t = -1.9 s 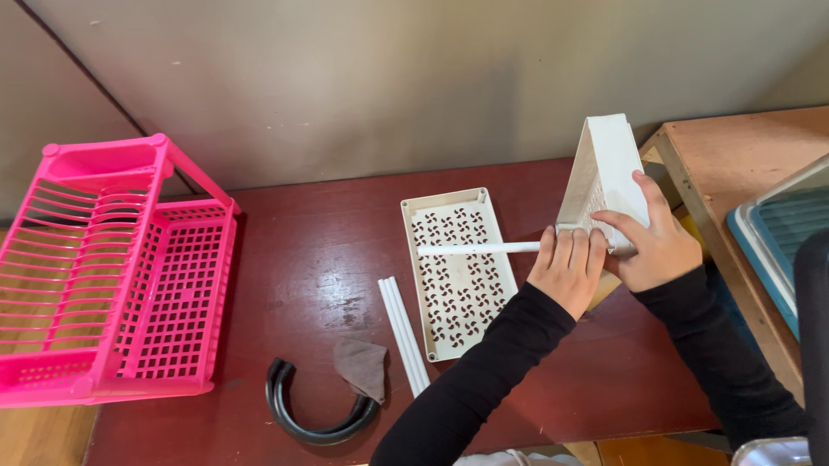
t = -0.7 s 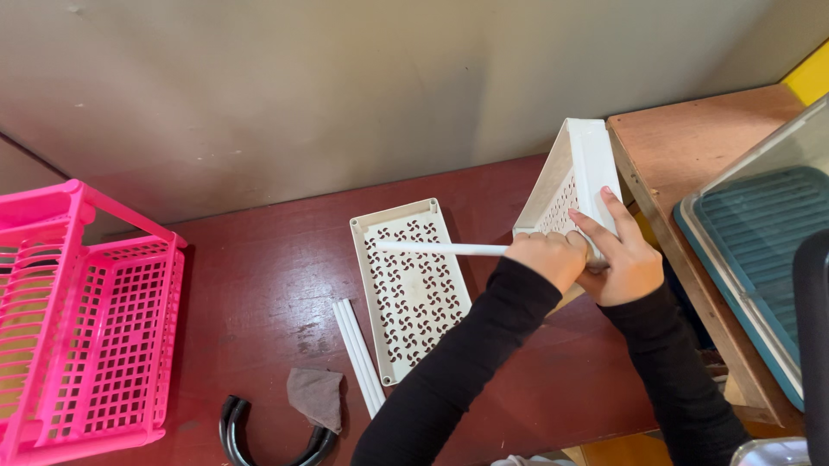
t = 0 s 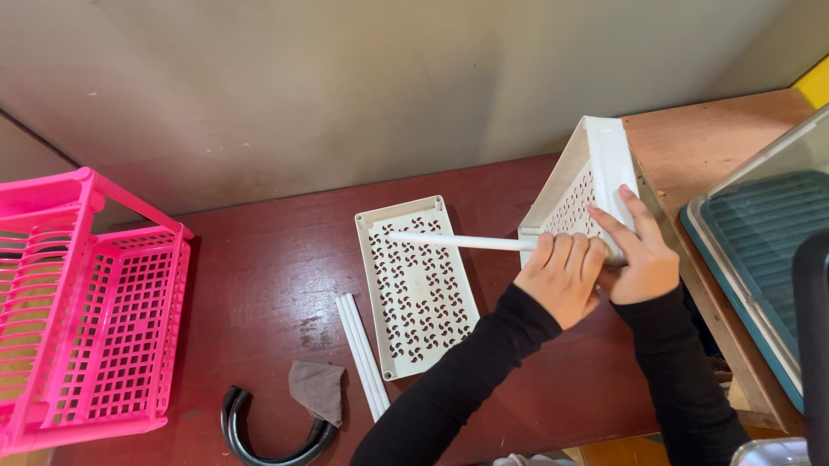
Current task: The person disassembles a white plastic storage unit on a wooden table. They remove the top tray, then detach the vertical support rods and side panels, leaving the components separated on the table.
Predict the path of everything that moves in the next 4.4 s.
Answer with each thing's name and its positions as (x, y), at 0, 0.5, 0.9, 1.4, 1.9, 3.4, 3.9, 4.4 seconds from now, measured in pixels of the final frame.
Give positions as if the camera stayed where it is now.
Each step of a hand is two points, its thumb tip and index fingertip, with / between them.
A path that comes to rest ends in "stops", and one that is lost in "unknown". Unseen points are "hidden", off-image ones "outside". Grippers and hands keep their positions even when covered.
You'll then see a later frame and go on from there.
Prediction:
white perforated plastic tray: (583, 201) (581, 208) (580, 208) (584, 215) (586, 218) (441, 273) (443, 279) (434, 277)
single white plastic rod: (479, 242) (477, 250) (471, 255) (479, 276) (483, 270) (378, 372) (383, 352) (385, 349)
left hand: (590, 283)/(589, 244) (599, 268)/(588, 250) (602, 267)/(581, 227) (588, 269)/(552, 272) (489, 276)/(491, 251) (385, 342)/(383, 342) (395, 352)/(385, 347) (396, 349)/(385, 348)
right hand: (594, 257)/(594, 211) (586, 264)/(590, 217) (582, 266)/(586, 216) (600, 254)/(605, 215) (563, 283)/(645, 261) (483, 273)/(472, 260) (490, 278)/(490, 266) (486, 278)/(486, 261)

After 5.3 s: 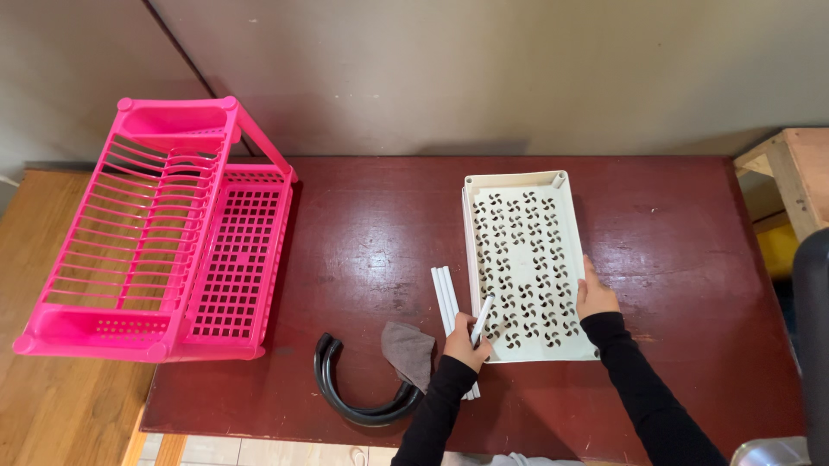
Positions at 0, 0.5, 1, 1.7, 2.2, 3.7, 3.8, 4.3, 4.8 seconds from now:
single white plastic rod: (474, 337) (472, 339) (472, 340) (472, 343) (472, 345) (471, 356) (467, 360) (452, 346) (448, 336)
left hand: (485, 336)/(474, 324) (485, 335)/(473, 325) (487, 336)/(474, 328) (489, 335)/(475, 327) (488, 335)/(475, 328) (483, 337)/(475, 320) (474, 335)/(479, 317) (453, 319)/(441, 298) (444, 331)/(426, 301)

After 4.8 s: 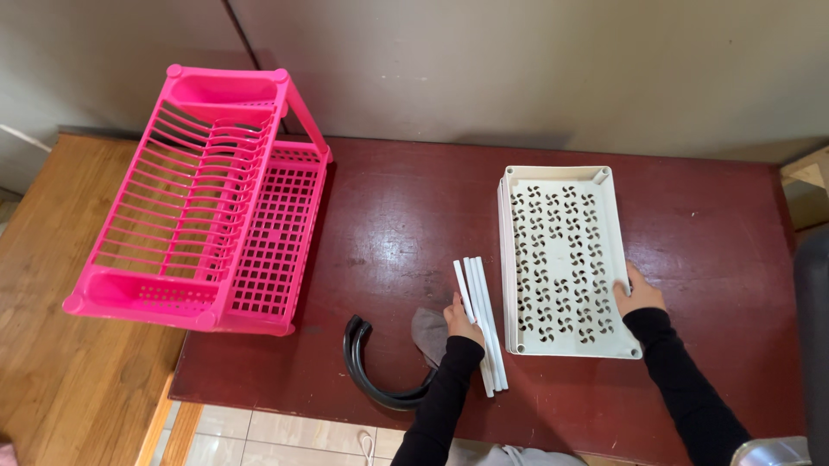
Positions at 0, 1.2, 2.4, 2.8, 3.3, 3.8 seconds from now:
bundle of white plastic rods: (487, 324) (474, 322) (517, 320) (516, 323) (521, 324) (527, 323)
left hand: (469, 323)/(453, 292) (469, 307)/(465, 299) (511, 310)/(503, 285) (507, 311)/(498, 284) (509, 313)/(499, 286) (518, 307)/(503, 280)
right hand: (613, 284)/(623, 257) (471, 344)/(490, 298) (512, 333)/(523, 289) (511, 333)/(516, 289) (516, 335)/(517, 291) (523, 332)/(518, 291)

